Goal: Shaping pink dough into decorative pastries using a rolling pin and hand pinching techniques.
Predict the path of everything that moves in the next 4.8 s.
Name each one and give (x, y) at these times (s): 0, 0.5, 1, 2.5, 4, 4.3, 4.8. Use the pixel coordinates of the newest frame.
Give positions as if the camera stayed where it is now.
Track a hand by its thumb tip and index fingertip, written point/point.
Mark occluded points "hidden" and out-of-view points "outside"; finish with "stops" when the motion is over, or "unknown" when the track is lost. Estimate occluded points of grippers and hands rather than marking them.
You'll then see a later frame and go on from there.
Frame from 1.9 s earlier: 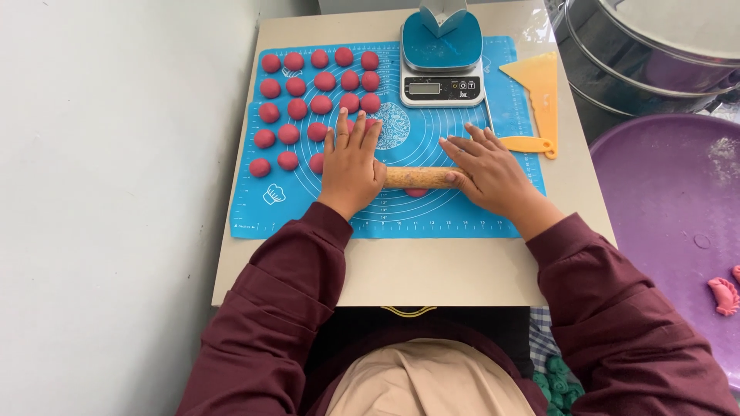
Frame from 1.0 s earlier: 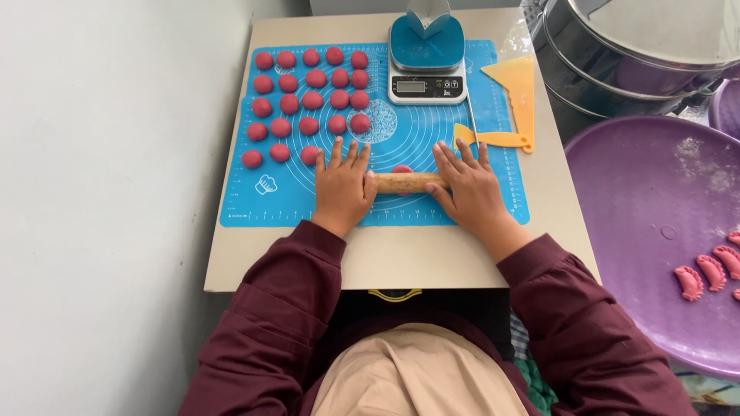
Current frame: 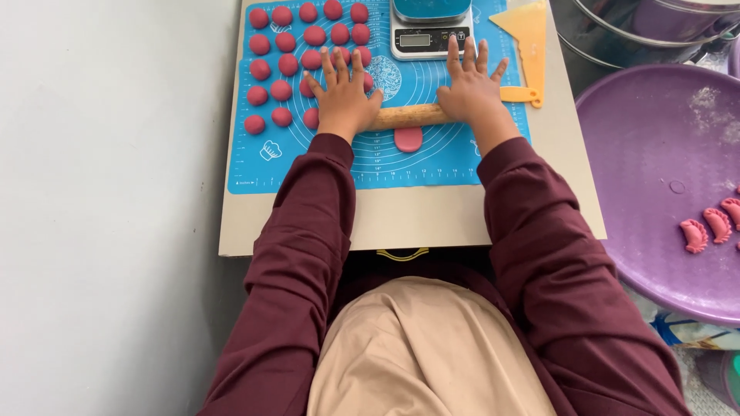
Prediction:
wooden rolling pin: (407, 116) (409, 125) (409, 146) (409, 136) (404, 122) (409, 146) (404, 149)
flat pink dough disc: (408, 139) (408, 139) (408, 139) (408, 139) (404, 123) (407, 144) (411, 139)
left hand: (380, 90)/(355, 51) (383, 104)/(361, 68) (384, 142)/(367, 109) (384, 124)/(363, 93) (379, 93)/(356, 55) (393, 139)/(391, 116) (410, 143)/(408, 133)
right hand: (445, 89)/(452, 38) (442, 98)/(445, 71) (444, 134)/(456, 101) (438, 112)/(444, 94) (430, 85)/(441, 51) (434, 153)/(442, 110) (433, 145)/(431, 116)

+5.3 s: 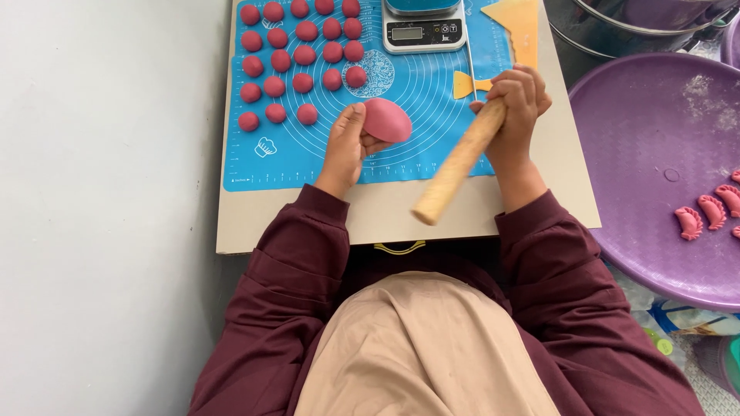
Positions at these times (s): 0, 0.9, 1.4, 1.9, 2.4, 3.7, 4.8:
wooden rolling pin: (465, 156) (423, 106) (404, 143) (403, 150) (398, 132) (402, 151) (391, 125)
flat pink dough disc: (386, 120) (398, 145) (398, 145) (398, 145) (398, 145) (400, 143) (392, 129)
left hand: (360, 105)/(372, 101) (358, 119)/(368, 104) (370, 130)/(368, 113) (385, 149)/(369, 121) (376, 110)/(356, 78) (383, 153)/(360, 119) (348, 95)/(332, 70)
right hand: (473, 91)/(491, 94) (444, 122)/(462, 102) (431, 148)/(438, 123) (425, 150)/(440, 118) (427, 99)/(424, 81) (432, 141)/(443, 101) (430, 133)/(432, 95)

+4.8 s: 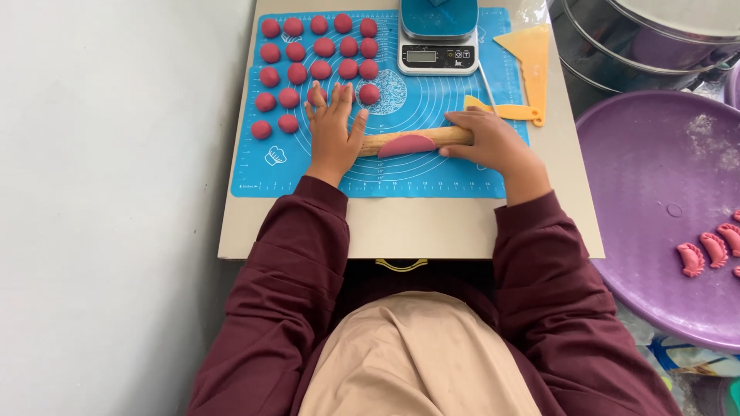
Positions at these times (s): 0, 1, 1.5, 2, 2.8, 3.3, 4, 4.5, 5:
wooden rolling pin: (405, 142) (383, 60) (387, 68) (419, 70) (517, 62) (502, 61) stops
flat pink dough disc: (406, 146) (381, 79) (379, 77) (384, 75) (433, 136) (438, 128) (440, 121) (443, 106) (434, 122)
left hand: (364, 111)/(350, 85) (417, 83)/(368, 58) (399, 84)/(365, 57) (355, 74)/(369, 62) (436, 127)/(441, 117) (440, 120)/(444, 110) (419, 87)/(455, 108) (411, 89)/(453, 93) (410, 90)/(449, 102)
right hand: (442, 152)/(446, 116) (404, 135)/(416, 91) (401, 141)/(412, 93) (442, 125)/(415, 98) (516, 98)/(534, 65) (450, 100)/(452, 77) (439, 100)/(439, 79) (456, 86)/(456, 91) (446, 90)/(442, 77)

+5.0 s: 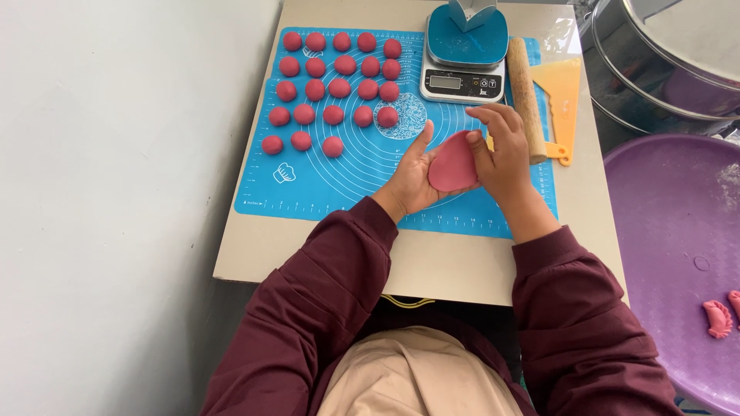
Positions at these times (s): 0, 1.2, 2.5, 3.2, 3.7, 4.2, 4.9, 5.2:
wooden rolling pin: (526, 98) (526, 98) (526, 98) (536, 58) (540, 30) stops
flat pink dough disc: (456, 163) (382, 155) (388, 158) (386, 157) (391, 162) stops
small orange spatula: (550, 150) (550, 150) (550, 150) (550, 150) (521, 142) (516, 146) (537, 130) (589, 104)
thin metal stick: (529, 123) (529, 123) (529, 123) (529, 123) (529, 123) (529, 123) (532, 102) (505, 106)
left hand: (430, 122)/(471, 138) (359, 127)/(390, 126) (361, 126)/(402, 133) (359, 126)/(400, 131) (380, 138)/(403, 137) (382, 140)/(405, 137) (381, 140)/(408, 142) (381, 141)/(408, 144)
right hand: (470, 128)/(466, 113) (403, 63)/(402, 63) (490, 133)/(495, 103) (531, 113)/(533, 110) (536, 160)/(543, 147) (534, 173)/(545, 161) (556, 150)/(574, 158) (623, 90)/(626, 95)

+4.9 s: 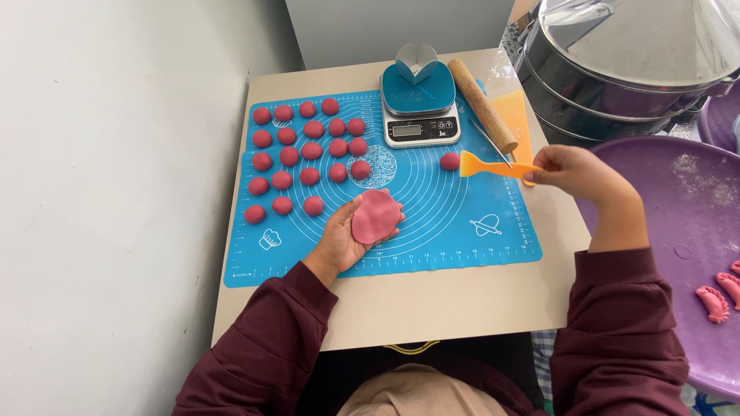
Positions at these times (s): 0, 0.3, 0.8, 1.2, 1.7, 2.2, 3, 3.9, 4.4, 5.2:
small orange spatula: (499, 169) (539, 142) (488, 167) (455, 146) (452, 148) (451, 152) (472, 143) (467, 138) (468, 138) (496, 125)
thin metal stick: (490, 142) (471, 144) stops
right hand: (524, 176)/(541, 181) (567, 118)/(570, 122) (504, 129)/(502, 128) (469, 106)/(467, 105) (462, 113)/(462, 108) (457, 115)/(456, 110) (477, 119)/(484, 105) (464, 129)/(475, 119) (464, 129)/(473, 118) (508, 113)/(505, 116)

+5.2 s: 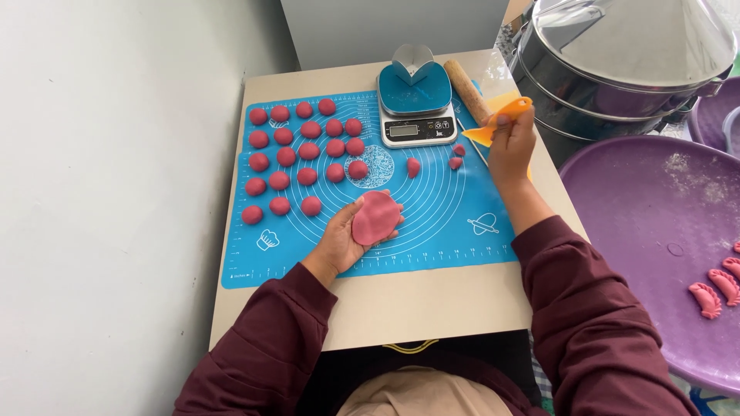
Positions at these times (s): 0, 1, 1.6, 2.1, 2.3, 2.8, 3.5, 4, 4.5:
small orange spatula: (495, 122) (476, 128) (457, 141) (453, 141) (451, 140) (450, 138) (507, 120) (465, 134) (465, 134)
right hand: (505, 111)/(502, 114) (475, 120)/(483, 115) (452, 137)/(461, 130) (447, 138)/(457, 132) (445, 138)/(455, 131) (443, 136)/(453, 125) (506, 106)/(521, 96) (459, 149)/(459, 144) (461, 151)/(464, 149)

